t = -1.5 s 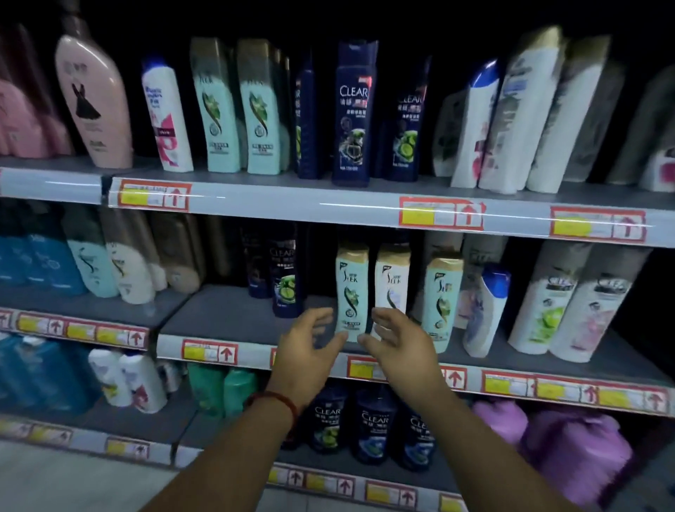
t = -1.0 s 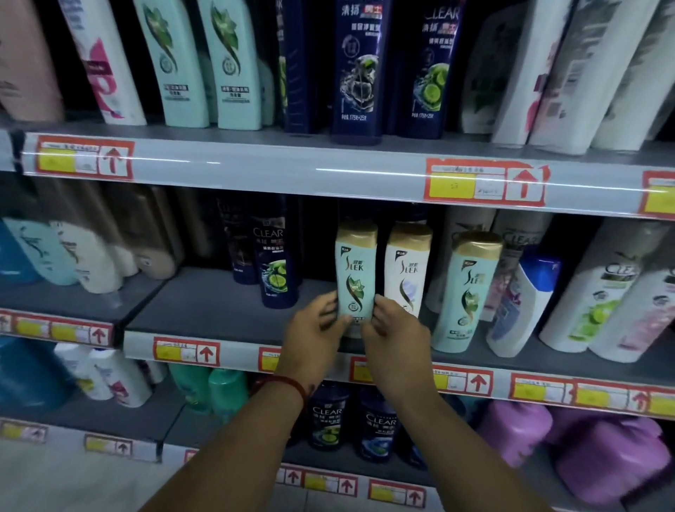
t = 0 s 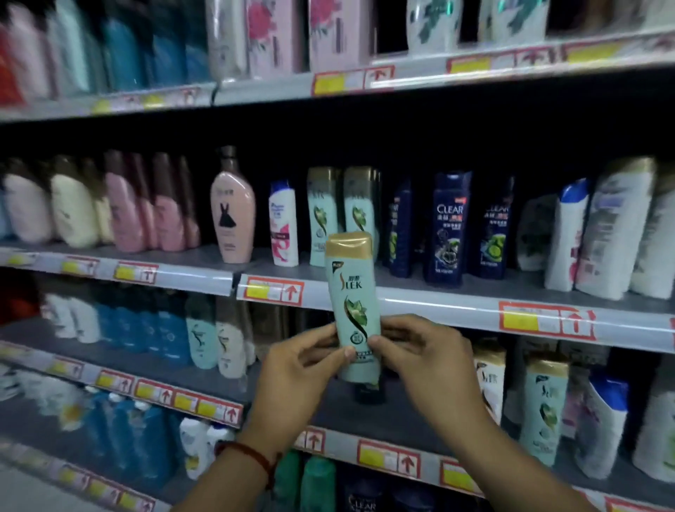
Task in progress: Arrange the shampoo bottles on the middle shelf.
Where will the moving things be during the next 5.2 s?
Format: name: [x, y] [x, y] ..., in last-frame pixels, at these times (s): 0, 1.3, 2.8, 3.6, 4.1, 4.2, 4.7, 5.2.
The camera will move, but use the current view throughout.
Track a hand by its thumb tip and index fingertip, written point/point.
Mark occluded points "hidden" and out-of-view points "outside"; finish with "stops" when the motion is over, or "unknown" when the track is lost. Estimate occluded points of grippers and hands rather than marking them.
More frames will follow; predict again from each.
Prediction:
mint green SLEK bottle with gold cap: [353, 307] [316, 224] stops
mint green SLEK bottle with gold cap: [545, 408] [545, 408] [543, 416] [360, 217] [358, 226] stops
left hand: [353, 354]/[352, 325] [359, 304]/[352, 276] [538, 462]/[542, 432] [360, 249]/[360, 232] [335, 246]/[341, 243] [292, 235]/[298, 233] [301, 240]/[281, 233] [303, 234]/[281, 224]
right hand: [371, 341]/[371, 325] [376, 292]/[378, 254] [557, 454]/[553, 428] [369, 237]/[373, 227] [364, 244]/[369, 232] [363, 246]/[368, 232] [354, 260]/[363, 242] [374, 252]/[395, 228]

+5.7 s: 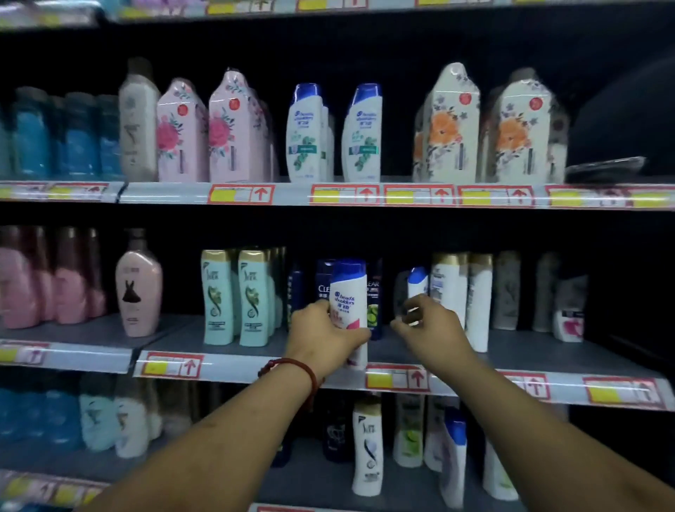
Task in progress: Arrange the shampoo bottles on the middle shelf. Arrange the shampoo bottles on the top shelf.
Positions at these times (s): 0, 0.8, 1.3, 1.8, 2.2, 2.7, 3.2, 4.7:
pink and white Head & Shoulders bottle: [348, 312] [385, 307] stops
white SLEK bottle with gold cap: [367, 448] [367, 448] [367, 448] [367, 438] [369, 443] [334, 476] [310, 481] [537, 286]
pink and white Head & Shoulders bottle: [454, 458] [454, 458] [454, 458] [451, 454] [433, 452] [416, 500] [384, 490] [599, 304]
left hand: [366, 331]/[350, 318] [404, 328]/[369, 313] [368, 457]/[349, 442] [379, 463]/[369, 446] [376, 461]/[374, 448] [340, 494]/[344, 479] [318, 501]/[322, 483] [545, 297]/[532, 294]
right hand: [393, 319]/[404, 307] [438, 355]/[444, 335] [432, 446]/[442, 433] [439, 461]/[453, 456] [431, 462]/[432, 450] [430, 465]/[397, 476] [378, 495]/[373, 470] [597, 301]/[607, 290]

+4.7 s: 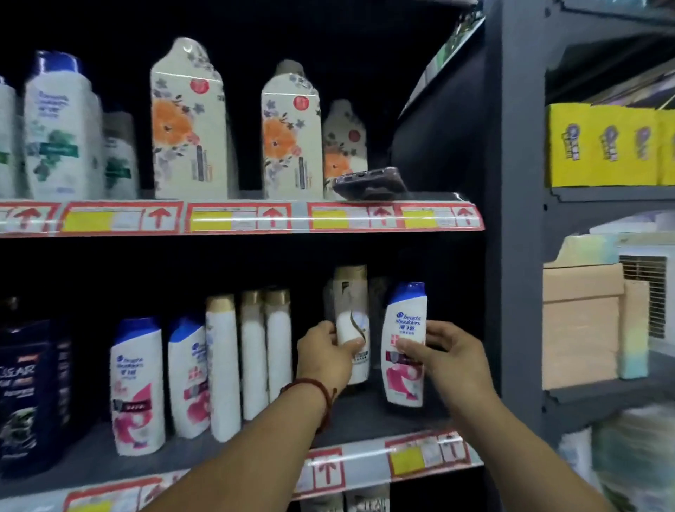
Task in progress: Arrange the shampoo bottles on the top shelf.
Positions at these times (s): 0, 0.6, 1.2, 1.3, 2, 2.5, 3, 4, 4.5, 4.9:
white SLEK bottle with gold cap: [351, 323] [340, 333] stops
pink and white Head & Shoulders bottle: [404, 344] [387, 357] [249, 387] [225, 390] [166, 393] [170, 385] stops
pink and white Head & Shoulders bottle: [397, 334] [397, 334] [397, 334] [397, 334] [397, 334] [397, 334] [397, 332] [177, 402] [67, 406] [101, 398]
left hand: [360, 337]/[349, 333] [341, 351]/[326, 354] [194, 414]/[205, 405] [188, 420]/[192, 405] [152, 413]/[126, 417] [295, 400]/[285, 381] [394, 356]/[388, 359] [150, 462]/[156, 438] [29, 457]/[32, 413] [73, 440]/[65, 409]
right hand: [399, 341]/[411, 325] [383, 360]/[390, 339] [242, 400]/[255, 371] [217, 404]/[231, 375] [181, 415]/[193, 402] [320, 377]/[334, 360] [415, 350]/[424, 334] [167, 452]/[178, 446] [52, 450]/[41, 432] [85, 427]/[102, 416]

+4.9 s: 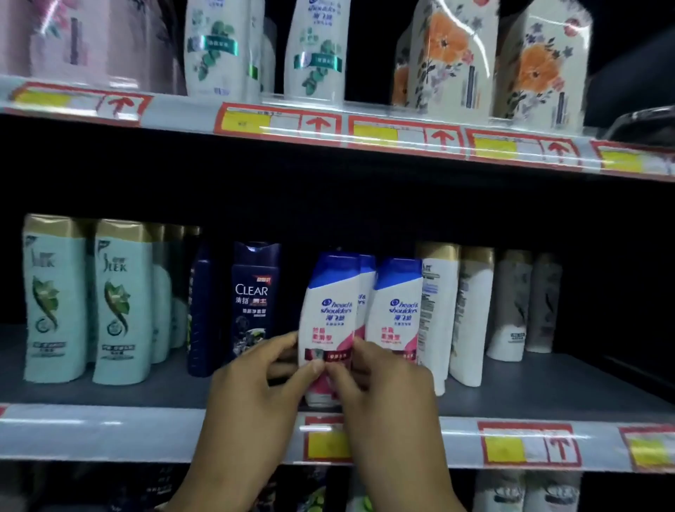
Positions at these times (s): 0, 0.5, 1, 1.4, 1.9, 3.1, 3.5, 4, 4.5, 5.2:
white SLEK bottle with gold cap: [471, 317] [471, 317] [471, 317] [471, 317] [483, 314] [576, 313] [578, 313] [590, 312] [597, 308] [597, 308]
left hand: [325, 363]/[322, 331] [335, 372]/[314, 331] [430, 400]/[419, 346] [526, 350]/[498, 329] [509, 367]/[505, 362] [601, 372]/[585, 363] [600, 371]/[584, 366] [564, 355]/[560, 338] [520, 386]/[457, 322] [496, 372]/[429, 316]
right hand: [330, 353]/[335, 347] [345, 369]/[351, 344] [432, 379]/[440, 353] [500, 340]/[495, 308] [495, 352]/[474, 329] [574, 345]/[575, 335] [573, 346]/[578, 338] [606, 330]/[604, 325] [469, 353]/[460, 344] [460, 362]/[432, 337]

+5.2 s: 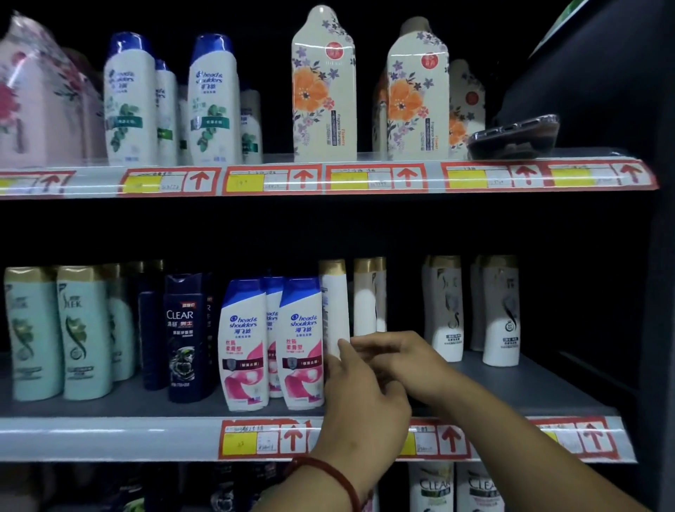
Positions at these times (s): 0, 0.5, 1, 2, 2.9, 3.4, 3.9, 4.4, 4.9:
white SLEK bottle with gold cap: [335, 317] [361, 325] [404, 327] [457, 316] stops
white SLEK bottle with gold cap: [365, 301] [365, 301] [365, 301] [365, 301] [383, 318] [469, 329] [521, 315] [514, 314] [519, 316]
left hand: [387, 374]/[337, 326] [386, 383]/[374, 343] [408, 369]/[397, 341] [459, 355]/[456, 353] [393, 349]/[378, 337] [478, 365]/[469, 352] [511, 353]/[519, 367] [508, 355]/[516, 366] [446, 347]/[447, 343]
right hand: [372, 366]/[350, 344] [373, 355]/[368, 335] [408, 357]/[403, 340] [460, 354]/[461, 336] [469, 350]/[474, 331] [502, 311]/[497, 334] [521, 339]/[526, 332] [516, 341]/[530, 337] [527, 331]/[538, 315]

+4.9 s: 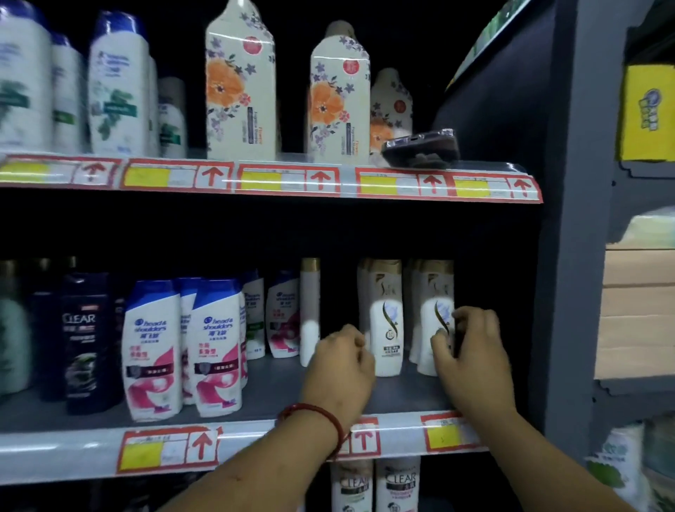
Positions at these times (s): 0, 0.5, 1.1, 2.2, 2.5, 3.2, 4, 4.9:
pink and white Head & Shoulders bottle: [215, 347] [215, 347] [215, 347] [215, 347] [215, 347] [215, 347] [215, 346] [304, 336]
pink and white Head & Shoulders bottle: [152, 349] [152, 349] [152, 349] [152, 349] [152, 349] [152, 349] [155, 348] [267, 345]
white SLEK bottle with gold cap: [310, 310] [310, 309] [335, 324] [446, 326] stops
left hand: [365, 348]/[368, 343] [311, 358]/[313, 335] [337, 366]/[334, 340] [455, 368]/[439, 361] [458, 369]/[440, 361] [378, 393]/[361, 349] [133, 372]/[109, 344] [268, 376]/[260, 348]
right hand: [440, 331]/[450, 316] [327, 330]/[329, 327] [338, 346]/[340, 335] [459, 356]/[453, 352] [460, 356]/[455, 353] [431, 370]/[447, 324] [203, 355]/[220, 342] [291, 343]/[299, 325]

